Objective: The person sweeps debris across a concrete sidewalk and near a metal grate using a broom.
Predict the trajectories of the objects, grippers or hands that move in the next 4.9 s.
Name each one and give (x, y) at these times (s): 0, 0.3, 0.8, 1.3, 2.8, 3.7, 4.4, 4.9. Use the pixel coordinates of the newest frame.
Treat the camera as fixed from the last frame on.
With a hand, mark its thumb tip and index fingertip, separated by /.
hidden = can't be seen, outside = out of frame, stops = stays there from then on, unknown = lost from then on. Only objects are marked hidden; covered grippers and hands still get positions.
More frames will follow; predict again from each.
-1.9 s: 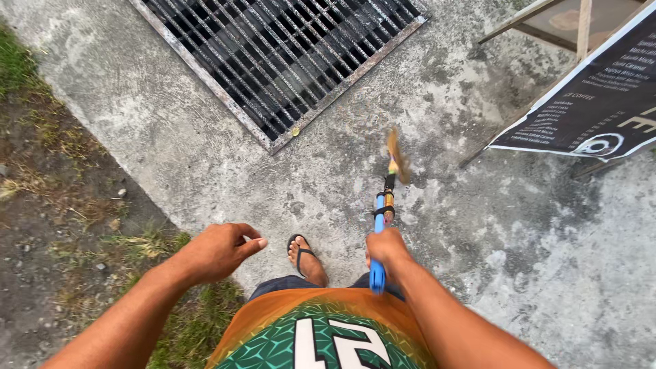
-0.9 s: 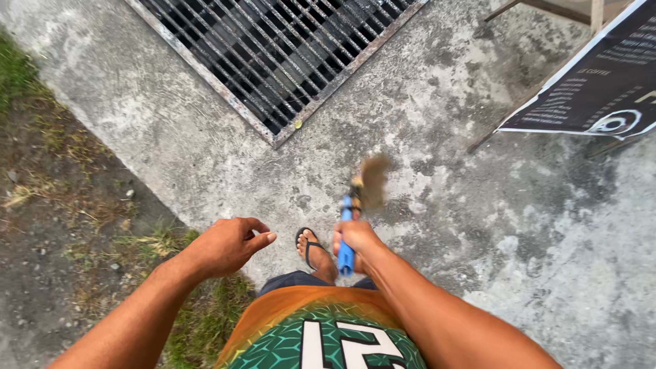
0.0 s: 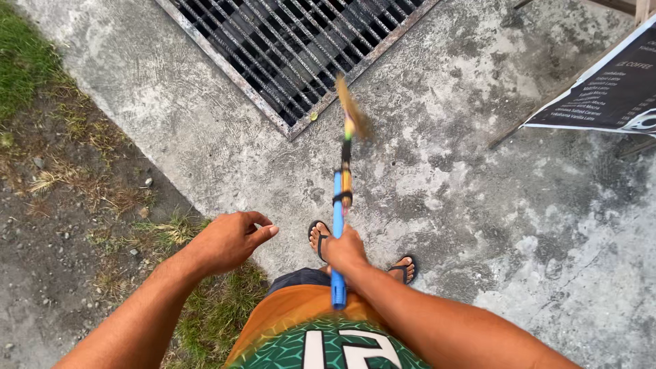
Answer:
straw broom with blue handle: (343, 190) (382, 197) (324, 184) (336, 173) (327, 113) (384, 69) (415, 34) (321, 94)
left hand: (275, 231)/(267, 229) (279, 241)/(272, 238) (271, 260)/(264, 258) (262, 264)/(256, 262) (312, 192)/(300, 202) (325, 190)/(316, 201) (315, 198)/(308, 209) (290, 217)/(282, 226)
right hand: (332, 239)/(333, 236) (357, 248)/(360, 249) (308, 228)/(314, 227) (332, 206)/(340, 205) (350, 162)/(354, 151) (440, 85)/(439, 90) (465, 39)/(468, 43) (375, 110)/(370, 113)

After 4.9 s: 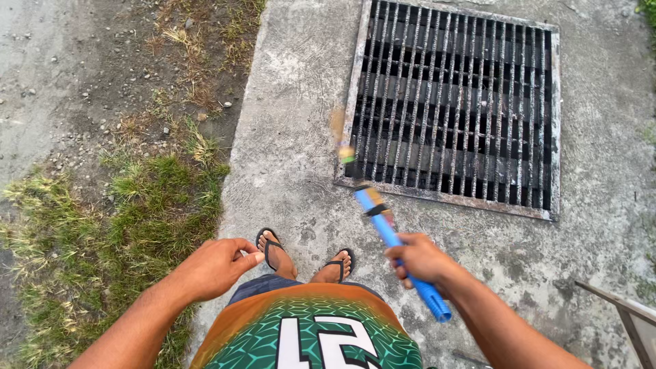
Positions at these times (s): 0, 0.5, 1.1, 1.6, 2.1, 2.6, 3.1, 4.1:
straw broom with blue handle: (372, 204) (313, 166) (251, 123) (278, 63) (336, 11) outside outside outside
left hand: (261, 257)/(252, 252) (151, 225)/(152, 227) (143, 148)/(145, 158) (180, 62)/(177, 74) (180, 2)/(176, 19) outside outside outside
right hand: (390, 254)/(386, 250) (332, 178)/(332, 184) (277, 131)/(276, 134) (297, 88)/(297, 93) (329, 40)/(333, 44) outside/(311, 2) outside outside

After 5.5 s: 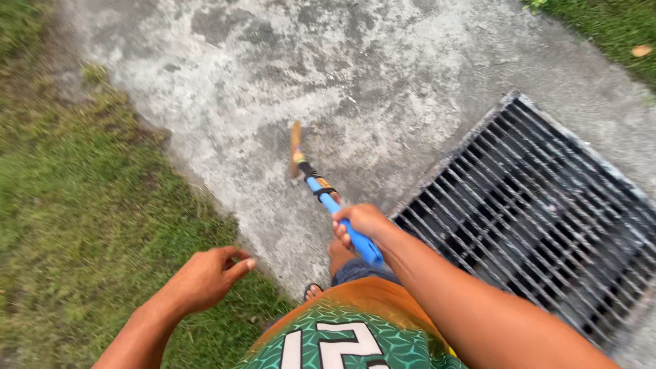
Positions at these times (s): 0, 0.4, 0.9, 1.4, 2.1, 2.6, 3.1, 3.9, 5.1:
straw broom with blue handle: (321, 188) (414, 150) (375, 50) (441, 62) outside (535, 29) outside outside outside
left hand: (253, 263)/(244, 261) (260, 151)/(253, 157) (302, 74)/(290, 83) outside outside outside outside outside outside
right hand: (336, 216)/(338, 222) (430, 169)/(429, 169) (376, 77)/(378, 83) (448, 77)/(447, 77) outside (513, 40)/(510, 40) outside outside outside

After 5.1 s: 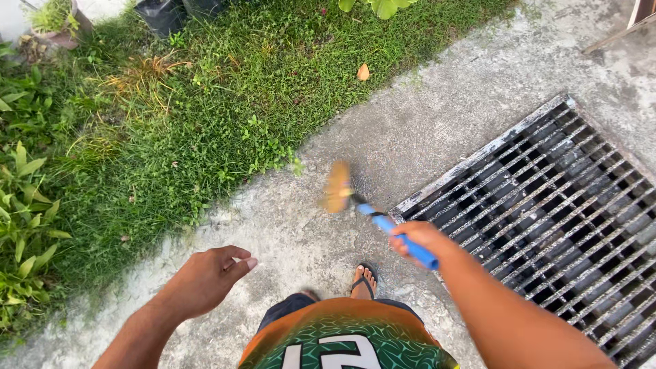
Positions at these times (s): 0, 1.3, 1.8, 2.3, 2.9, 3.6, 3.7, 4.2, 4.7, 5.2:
straw broom with blue handle: (373, 213) (331, 85) (347, 77) (465, 108) (443, 93) (473, 90) (481, 93) (475, 94) (461, 83) (454, 113)
left hand: (251, 264)/(244, 261) (224, 85)/(223, 97) (233, 82)/(233, 96) (248, 69)/(243, 81) (315, 4)/(309, 21) (332, 3)/(325, 21) (334, 9)/(327, 26) (338, 12)/(329, 29) (349, 7)/(339, 24) (360, 12)/(350, 28)
right hand: (393, 232)/(394, 238) (346, 101)/(345, 107) (359, 104)/(352, 107) (446, 140)/(439, 146) (440, 121)/(441, 125) (460, 124)/(470, 123) (467, 121)/(469, 124) (460, 124)/(469, 124) (444, 117)/(459, 115) (455, 132)/(451, 143)

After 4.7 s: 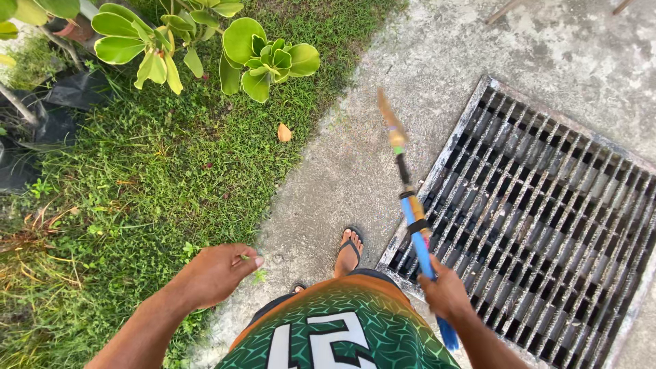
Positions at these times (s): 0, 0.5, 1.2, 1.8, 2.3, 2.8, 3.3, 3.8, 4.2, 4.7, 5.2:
straw broom with blue handle: (415, 217) (426, 265) (297, 191) (248, 165) (219, 158) (231, 158) (206, 159) (262, 168) (300, 177) (325, 181) (352, 187)
dry orange leaf: (284, 133) (284, 133) (284, 133) (284, 133) (284, 133) (284, 133) (284, 133) (247, 125) (279, 130) (353, 158) (444, 175)
left hand: (261, 258)/(255, 258) (278, 257)/(271, 258) (246, 252)/(239, 253) (186, 248)/(180, 257) (155, 222)/(163, 224) (153, 217)/(158, 220) (160, 226)/(162, 230) (156, 240)/(154, 248) (146, 206)/(155, 209) (156, 208)/(160, 210) (194, 206)/(197, 206)
right hand: (420, 282)/(430, 258) (442, 309)/(439, 309) (323, 233)/(326, 238) (259, 214)/(262, 217) (188, 182)/(192, 185) (204, 184)/(203, 189) (213, 190)/(213, 198) (260, 217)/(261, 219) (275, 207)/(270, 215) (289, 205)/(287, 214) (344, 225)/(343, 232)

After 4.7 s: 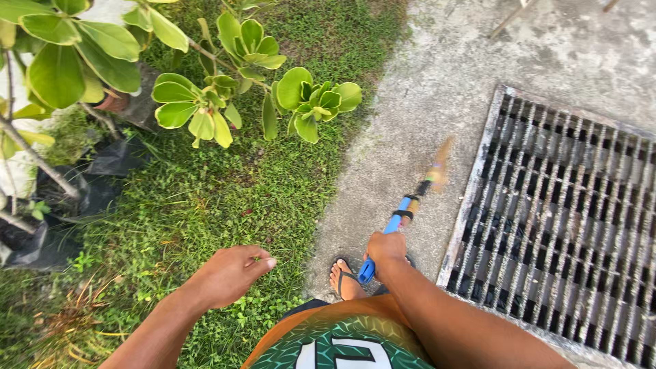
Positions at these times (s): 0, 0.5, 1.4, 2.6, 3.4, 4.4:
straw broom with blue handle: (406, 209) (441, 211) (617, 148) outside outside outside
dry orange leaf: (438, 181) (546, 186) hidden hidden hidden hidden
left hand: (274, 263)/(268, 263) (305, 255)/(299, 254) (461, 124)/(438, 131) outside outside outside
right hand: (373, 238)/(371, 248) (442, 251)/(441, 258) (601, 173)/(594, 173) outside outside outside

